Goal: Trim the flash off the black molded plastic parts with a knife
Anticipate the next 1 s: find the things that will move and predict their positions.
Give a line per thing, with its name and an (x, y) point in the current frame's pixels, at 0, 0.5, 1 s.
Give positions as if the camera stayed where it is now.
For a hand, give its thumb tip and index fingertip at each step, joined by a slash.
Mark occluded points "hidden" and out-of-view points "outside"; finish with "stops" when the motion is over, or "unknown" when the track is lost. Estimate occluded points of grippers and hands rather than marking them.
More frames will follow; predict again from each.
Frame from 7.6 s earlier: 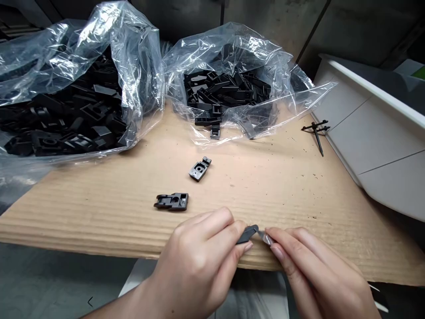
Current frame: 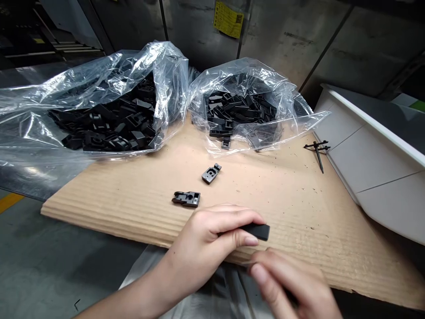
left hand: (251, 237)/(272, 230) (249, 240)/(257, 227) (250, 241)/(264, 236)

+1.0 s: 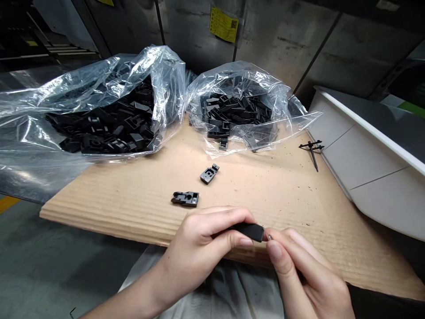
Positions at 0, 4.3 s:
small metal trimming knife: (270, 238) (264, 259)
black forked plastic clip: (185, 198) (244, 244)
left hand: (247, 238)/(260, 232) (244, 246)/(259, 237)
right hand: (268, 248)/(254, 244) (268, 271)/(258, 256)

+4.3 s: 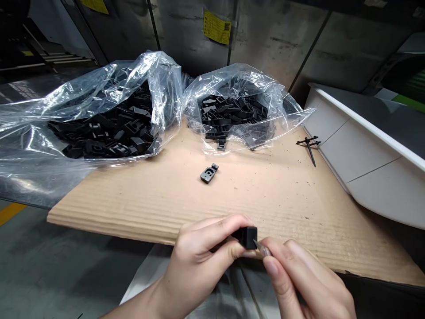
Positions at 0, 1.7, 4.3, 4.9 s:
small metal trimming knife: (264, 252) (261, 240) (272, 240) (269, 243)
black forked plastic clip: (244, 237) (248, 233) (251, 240) (253, 244)
left hand: (245, 240)/(259, 231) (250, 234)/(265, 239) (240, 238)/(262, 234) (244, 239)/(264, 237)
right hand: (269, 262)/(259, 249) (268, 249)/(259, 255) (279, 252)/(267, 251) (273, 252)/(262, 258)

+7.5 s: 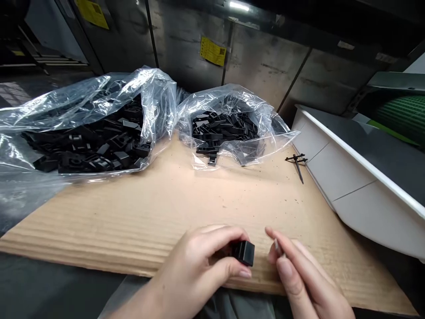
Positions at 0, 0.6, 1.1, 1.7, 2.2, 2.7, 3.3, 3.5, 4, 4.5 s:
small metal trimming knife: hidden (271, 242) (257, 257) (254, 264) (267, 250) (274, 261) (257, 257) (254, 259) (258, 264) (256, 280)
black plastic clip with round hole: (242, 252) (240, 258) (240, 256) (241, 248) (243, 267) (243, 241) (237, 255) (237, 260) (243, 265) (246, 272)
left hand: (244, 261)/(252, 256) (237, 268)/(248, 254) (235, 263)/(250, 251) (237, 254)/(249, 245) (248, 281)/(258, 269) (246, 247)/(241, 237) (245, 259)/(256, 259) (244, 262)/(255, 269) (243, 261)/(260, 267) (247, 269)/(260, 279)

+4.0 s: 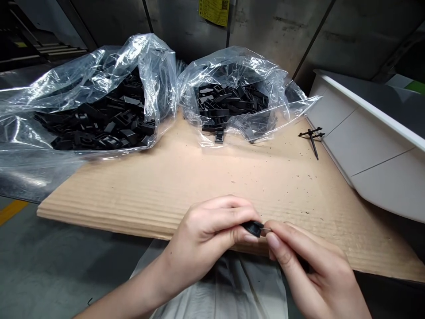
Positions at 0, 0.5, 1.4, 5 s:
small metal trimming knife: (266, 231) (264, 244) (267, 234) (395, 183)
left hand: (252, 228)/(269, 233) (256, 235)/(268, 243) (257, 231)/(262, 241) unknown
right hand: (269, 243)/(254, 237) (263, 254)/(262, 283) (268, 245)/(257, 244) (329, 144)/(317, 166)

